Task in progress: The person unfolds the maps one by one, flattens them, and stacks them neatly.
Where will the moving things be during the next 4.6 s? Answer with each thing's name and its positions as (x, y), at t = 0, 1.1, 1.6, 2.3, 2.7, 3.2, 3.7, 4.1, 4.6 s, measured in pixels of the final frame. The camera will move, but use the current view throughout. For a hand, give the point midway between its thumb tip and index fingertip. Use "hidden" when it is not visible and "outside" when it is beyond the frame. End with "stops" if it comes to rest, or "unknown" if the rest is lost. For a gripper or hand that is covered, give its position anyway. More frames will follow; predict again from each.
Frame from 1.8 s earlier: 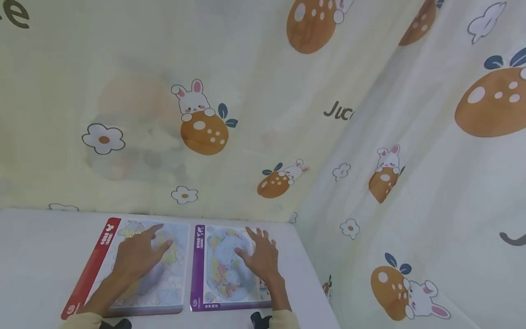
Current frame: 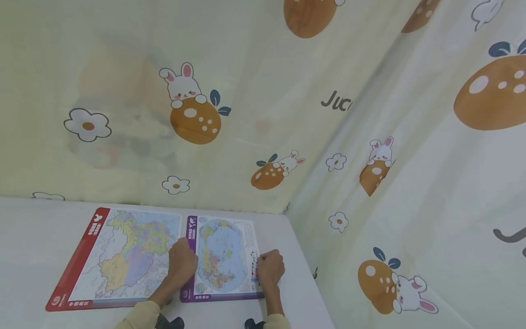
purple-edged folding world map: (224, 258) (224, 257) (224, 258) (221, 254) (219, 252) (212, 249) (208, 247) (201, 246) (196, 246)
left hand: (203, 246) (198, 243) (198, 245) (192, 241) (185, 239) (167, 235) (151, 232) (137, 231) (119, 232)
right hand: (271, 254) (271, 251) (271, 252) (271, 249) (274, 247) (281, 245) (285, 244) (289, 246) (293, 250)

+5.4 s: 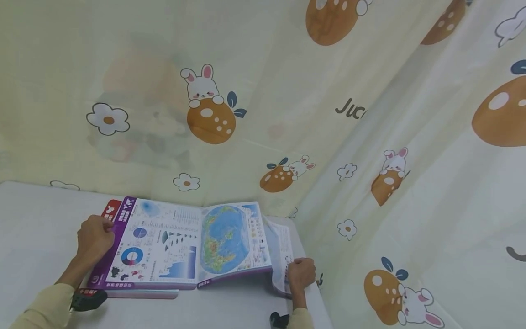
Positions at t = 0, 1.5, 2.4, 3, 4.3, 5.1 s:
red-edged folding China map: (110, 211) (110, 211) (110, 211) (110, 211) (112, 270) (113, 273)
left hand: (124, 225) (118, 224) (114, 225) (116, 225) (126, 205) (125, 209)
right hand: (304, 259) (314, 259) (318, 257) (318, 258) (237, 259) (237, 255)

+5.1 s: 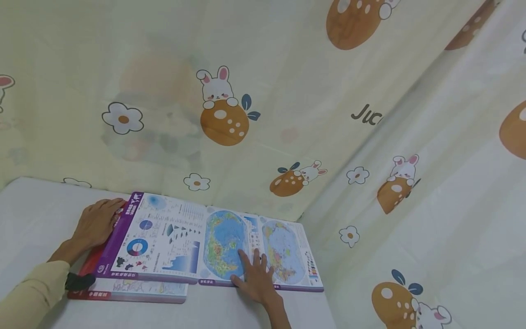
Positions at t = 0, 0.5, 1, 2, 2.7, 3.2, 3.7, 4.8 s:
red-edged folding China map: (131, 289) (133, 291) (133, 293) (134, 289) (134, 289) (131, 292) (125, 302) (144, 315)
left hand: (135, 208) (134, 212) (133, 216) (103, 249) (101, 256) (91, 269) (87, 289) (87, 305)
right hand: (245, 259) (245, 259) (244, 258) (202, 280) (200, 282) (199, 288) (198, 299) (227, 297)

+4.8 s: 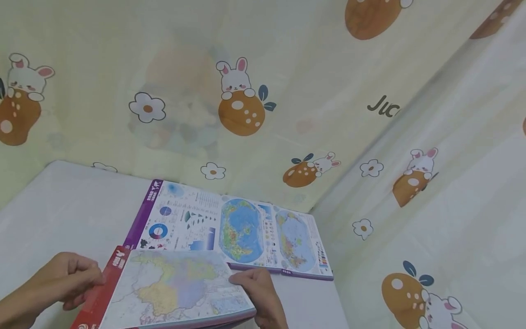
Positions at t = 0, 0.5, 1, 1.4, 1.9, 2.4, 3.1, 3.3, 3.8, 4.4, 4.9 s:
red-edged folding China map: (168, 289) (185, 257) (199, 231) (202, 223) (204, 223) (204, 223) (207, 224) (211, 225) (215, 224) (219, 224) (222, 225)
left hand: (118, 276) (149, 246) (170, 224) (176, 216) stops
right hand: (242, 278) (247, 261) (252, 239) (251, 229) (251, 229) (251, 230) (258, 231) (263, 233) (273, 234) (282, 234) (289, 236)

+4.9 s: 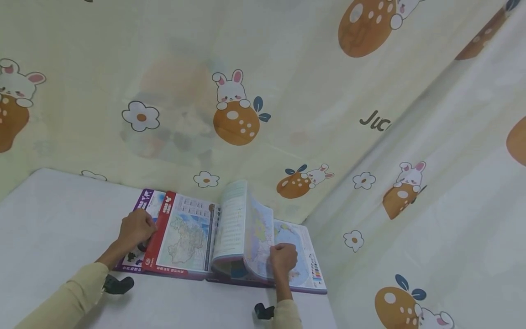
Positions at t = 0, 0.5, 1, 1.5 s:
left hand: (166, 225) (155, 223) (151, 224) (147, 223)
right hand: (283, 246) (290, 251) (293, 252) (301, 258)

